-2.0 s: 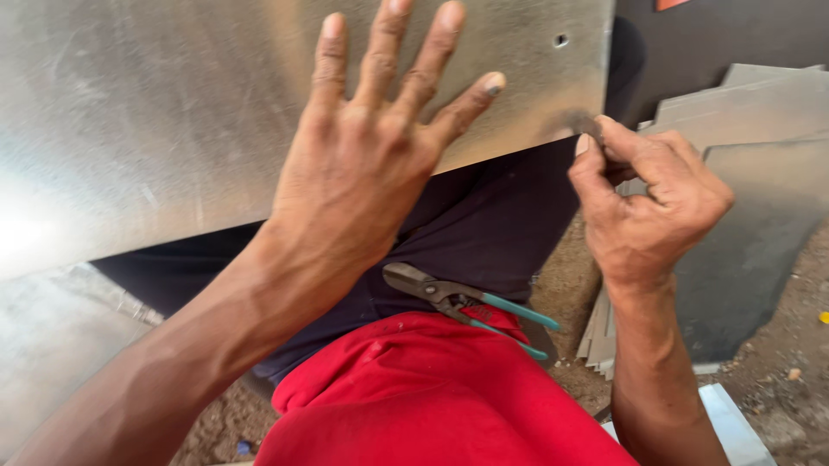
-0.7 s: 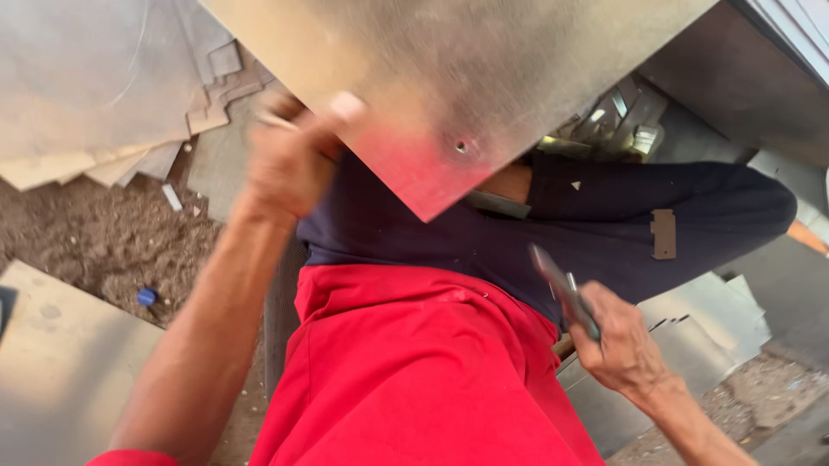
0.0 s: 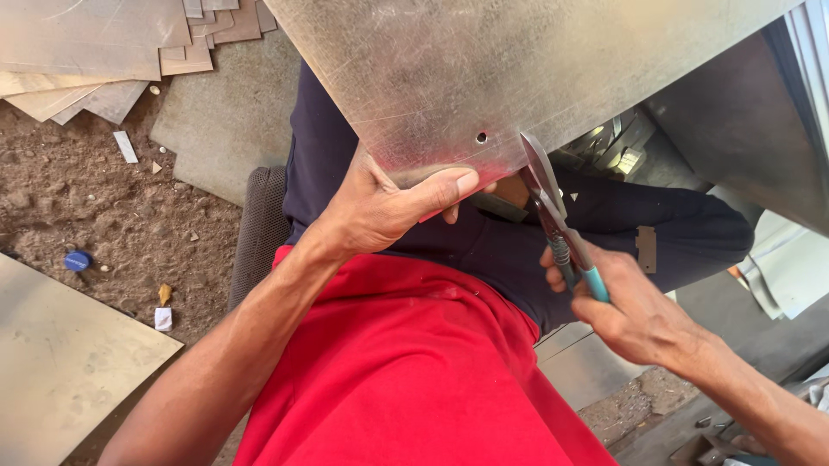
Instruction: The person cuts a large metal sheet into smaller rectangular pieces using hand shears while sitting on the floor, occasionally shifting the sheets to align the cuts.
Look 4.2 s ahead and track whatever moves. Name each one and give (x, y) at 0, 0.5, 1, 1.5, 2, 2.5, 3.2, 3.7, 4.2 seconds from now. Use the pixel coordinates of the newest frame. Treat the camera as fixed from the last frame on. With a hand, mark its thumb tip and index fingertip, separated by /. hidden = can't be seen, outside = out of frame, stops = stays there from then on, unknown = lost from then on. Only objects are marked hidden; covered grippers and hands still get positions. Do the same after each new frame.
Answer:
large metal sheet: (499, 65) (668, 16) (797, 89) (795, 90) (786, 79) (726, 55) (736, 37) outside outside
teal-handled metal shears: (557, 223) (668, 245) (713, 276) (720, 271) (746, 263) (762, 293) (729, 333) (767, 360) (801, 274)
left hand: (472, 180)/(480, 166) (637, 130)/(638, 103) (805, 223)/(797, 216) (796, 226)/(791, 215) (799, 233)/(789, 226) (713, 241)/(715, 232) (804, 224)/(809, 209) (789, 194)/(788, 180) outside
right hand: (579, 302)/(551, 261) (629, 329)/(608, 280) (636, 321)/(639, 269) (652, 298)/(646, 279) (669, 286)/(672, 276) (708, 327)/(713, 319) (649, 356)/(645, 341) (679, 357)/(676, 339) (718, 297)/(714, 261)

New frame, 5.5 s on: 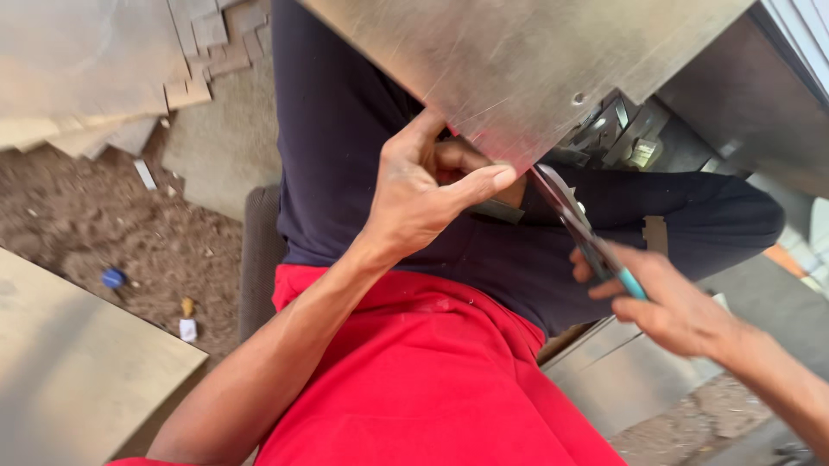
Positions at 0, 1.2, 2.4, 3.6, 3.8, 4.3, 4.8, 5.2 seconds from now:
large metal sheet: (518, 58) (494, 60) outside outside outside outside outside outside
teal-handled metal shears: (580, 230) (560, 197) (619, 222) (632, 229) (619, 219) (618, 204) (654, 236) (648, 241)
left hand: (503, 175)/(490, 117) (466, 182)/(469, 137) (672, 134)/(672, 125) (658, 102)/(660, 106) (681, 120)/(682, 113) (670, 139)/(670, 123) (685, 115)/(688, 119) (672, 121)/(673, 116)
right hand: (615, 310)/(575, 252) (604, 254)/(600, 242) (571, 282)/(557, 257) (617, 299)/(604, 283) (557, 285)/(552, 241) (541, 261)/(537, 241) (637, 315)/(624, 280) (639, 314)/(634, 309)

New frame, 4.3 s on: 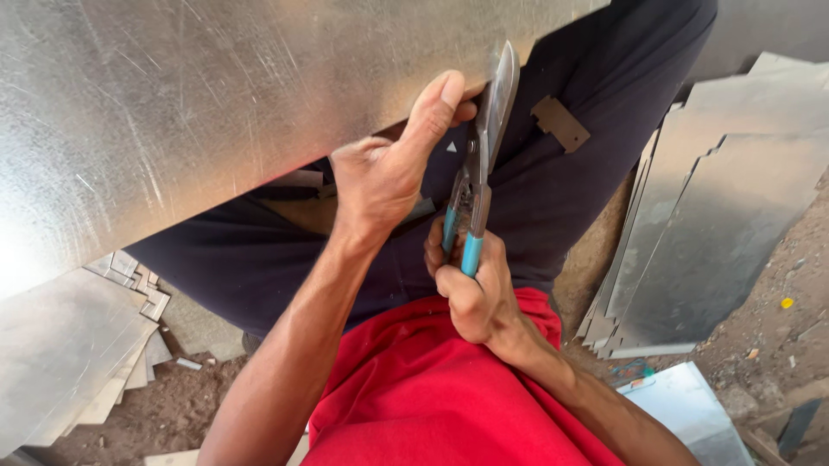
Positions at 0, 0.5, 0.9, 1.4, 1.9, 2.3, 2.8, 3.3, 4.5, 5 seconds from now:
large metal sheet: (220, 97) (220, 98) (233, 89) (202, 108) (154, 104) (175, 119) (188, 160) (218, 150) (35, 181) outside
teal-handled metal shears: (477, 168) (539, 156) (552, 147) (464, 168) (512, 206) (505, 230) (481, 161) (515, 140) (537, 257) (514, 263)
left hand: (447, 106)/(445, 78) (423, 99)/(442, 82) (427, 100)/(435, 79) (439, 104)/(435, 78) (421, 110)/(426, 96) (158, 202)/(168, 190) (314, 164)/(336, 136) (371, 143)/(371, 118) (400, 85)/(391, 62) outside
right hand: (448, 278)/(438, 256) (575, 244)/(548, 213) (592, 223)/(587, 216) (432, 278)/(427, 254) (524, 279)/(511, 246) (516, 285)/(494, 258) (543, 239)/(503, 201) (572, 237)/(537, 204) (565, 321)/(581, 301) (209, 123)/(216, 110)

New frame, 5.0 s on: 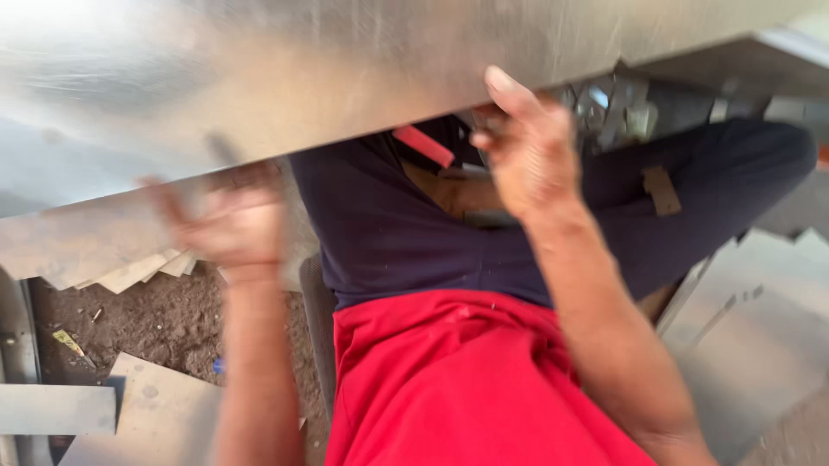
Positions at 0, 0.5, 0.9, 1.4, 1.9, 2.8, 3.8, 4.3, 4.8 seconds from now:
large metal sheet: (337, 65) (394, 102) (422, 123) (463, 122) (455, 124) (465, 131) (553, 13) (454, 98) (537, 28)
teal-handled metal shears: (620, 294) (614, 277) (609, 287) (624, 205) (639, 164) (661, 199) (634, 230) stops
small notched metal template: (661, 190) (661, 190) (661, 190) (661, 190) (661, 190) (661, 190) (660, 82) (671, 114) (680, 141)
left hand: (143, 188)/(191, 123) (271, 197)/(286, 184) (527, 141)/(531, 126) (532, 158)/(547, 151) (530, 150)/(536, 138) (600, 153)/(606, 156) (372, 62)/(354, 60) (261, 302)/(266, 298) (544, 141)/(537, 161)
right hand: (505, 92)/(503, 88) (693, 196)/(695, 204) (630, 341)/(642, 331) (661, 262)/(621, 226) (689, 213)/(677, 209) (677, 256)/(690, 244) (706, 35)/(703, 42) (562, 206)/(562, 216) (677, 136)/(698, 123)

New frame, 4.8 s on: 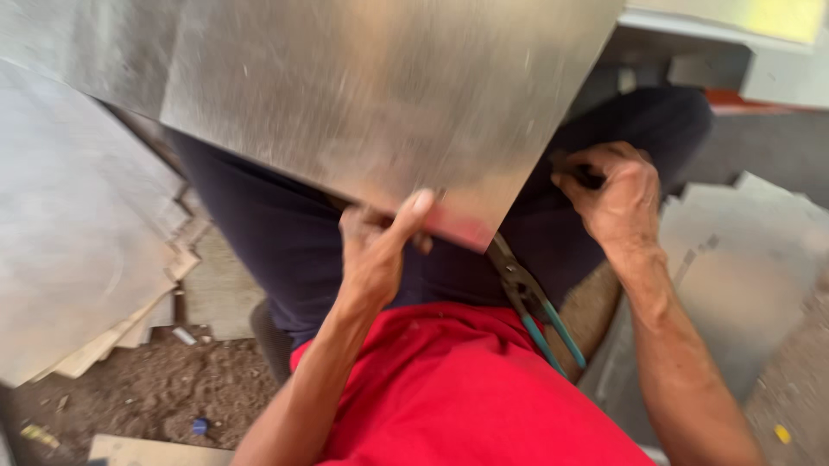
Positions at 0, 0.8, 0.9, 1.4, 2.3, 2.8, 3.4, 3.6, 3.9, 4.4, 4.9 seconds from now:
large metal sheet: (382, 91) (383, 94) (375, 76) (376, 81) (486, 82) (537, 86) (528, 97) (498, 97) (509, 92) (431, 44) (303, 146)
teal-handled metal shears: (523, 291) (523, 291) (523, 291) (523, 291) (556, 319) (603, 243) (602, 231) (594, 255) (541, 279) (553, 270) (461, 264)
small notched metal template: (570, 168) (605, 143) (602, 100) (592, 76) (548, 216) stops
left hand: (416, 206)/(418, 223) (470, 163)/(470, 183) (468, 159)/(473, 175) (468, 164)/(475, 180) (532, 159)/(529, 161) (615, 166)/(603, 157) (617, 166)/(614, 157) (625, 174)/(604, 167) (433, 204)/(433, 202) (518, 148)/(491, 222) (274, 264)/(274, 245)
right hand: (560, 171)/(577, 155) (594, 173)/(589, 155) (632, 105)/(615, 80) (612, 77)/(611, 74) (579, 356)/(578, 343) (588, 324)/(558, 285) (582, 296)/(566, 286) (563, 320)/(543, 301) (559, 318)/(551, 311) (563, 309)/(563, 304) (510, 317)/(472, 290)

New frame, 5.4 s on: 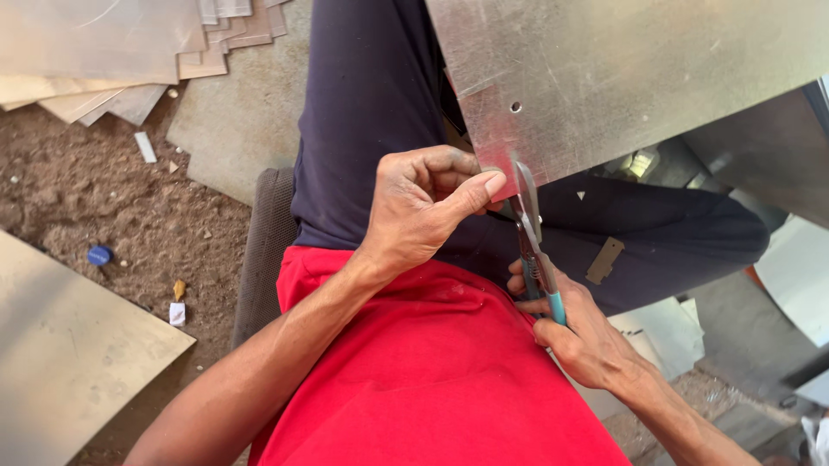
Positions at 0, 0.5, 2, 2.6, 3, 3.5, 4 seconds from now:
large metal sheet: (615, 71) (633, 67) (615, 35) (593, 2) outside outside outside
teal-handled metal shears: (532, 249) (546, 237) (604, 271) (586, 259) (472, 174) (469, 147) (574, 226)
left hand: (494, 178)/(495, 175) (516, 187)/(512, 194) (525, 191)/(513, 112) (494, 150)/(455, 188) (314, 87)/(329, 41) (296, 76)/(304, 41) (513, 76)/(503, 81)
right hand: (544, 328)/(513, 265) (556, 306)/(541, 283) (587, 325)/(577, 319) (581, 295)/(564, 280) (504, 263)/(470, 219) (510, 219)/(493, 193) (578, 299)/(546, 265)

